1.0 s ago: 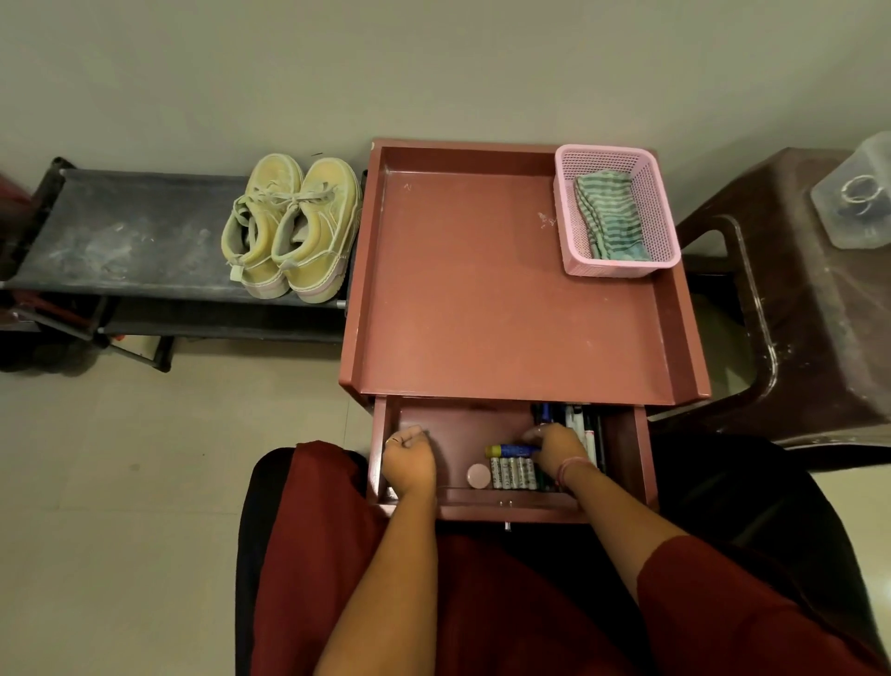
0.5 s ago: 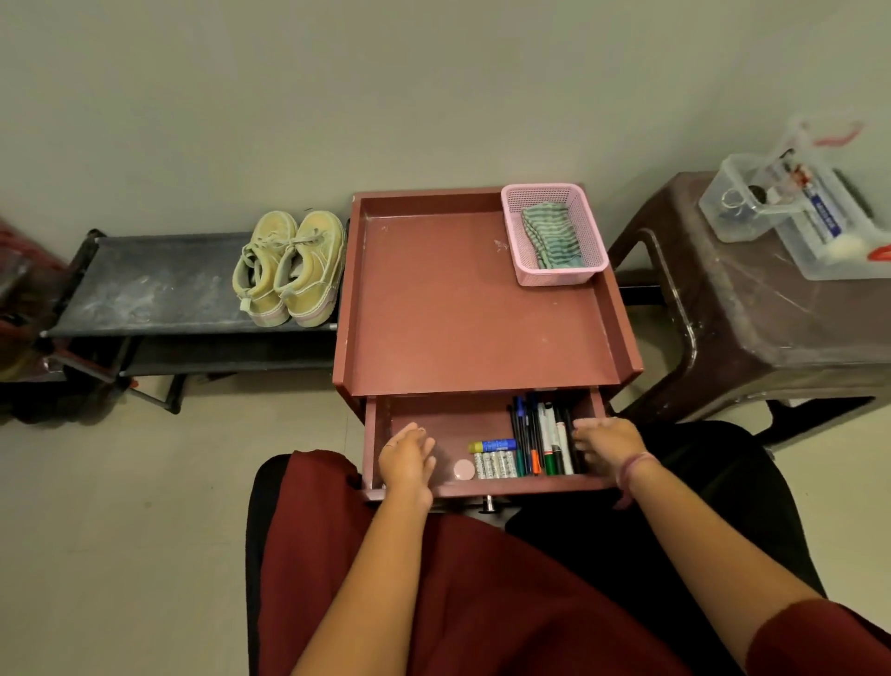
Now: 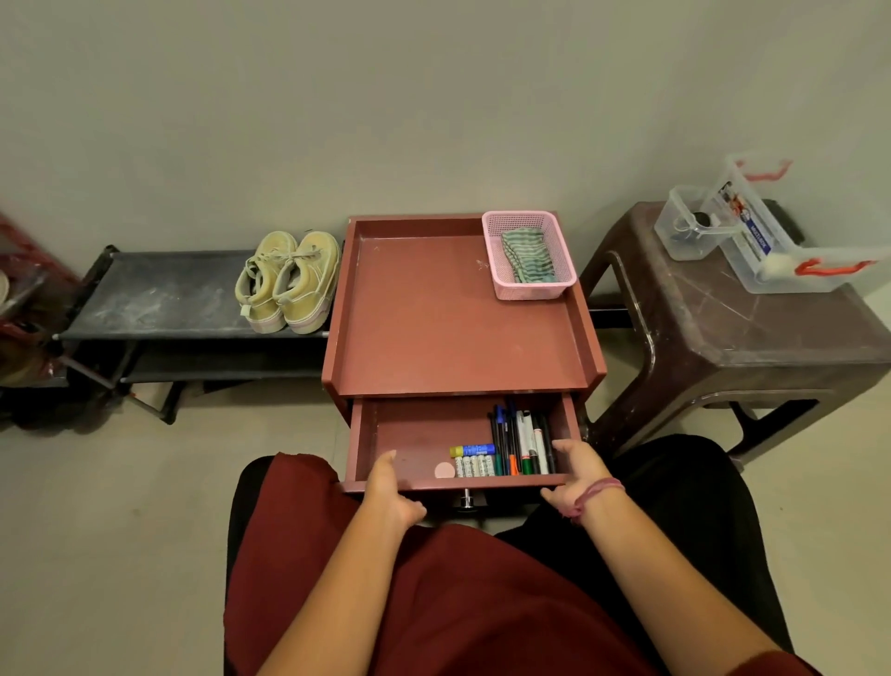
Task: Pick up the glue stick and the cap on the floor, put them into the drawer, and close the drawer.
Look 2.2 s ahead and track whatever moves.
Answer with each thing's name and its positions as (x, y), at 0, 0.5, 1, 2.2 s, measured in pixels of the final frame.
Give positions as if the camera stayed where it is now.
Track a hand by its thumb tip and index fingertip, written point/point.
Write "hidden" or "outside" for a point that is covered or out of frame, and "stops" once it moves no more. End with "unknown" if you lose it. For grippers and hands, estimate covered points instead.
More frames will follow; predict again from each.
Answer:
reddish-brown drawer: (465, 445) (468, 443) (465, 424) (462, 401)
left hand: (401, 449)/(411, 466) (376, 459)/(400, 471) (378, 443)/(402, 450) (383, 391)/(404, 399)
right hand: (549, 446)/(545, 454) (537, 477)/(542, 481) (529, 453)/(526, 450) (510, 429)/(518, 395)

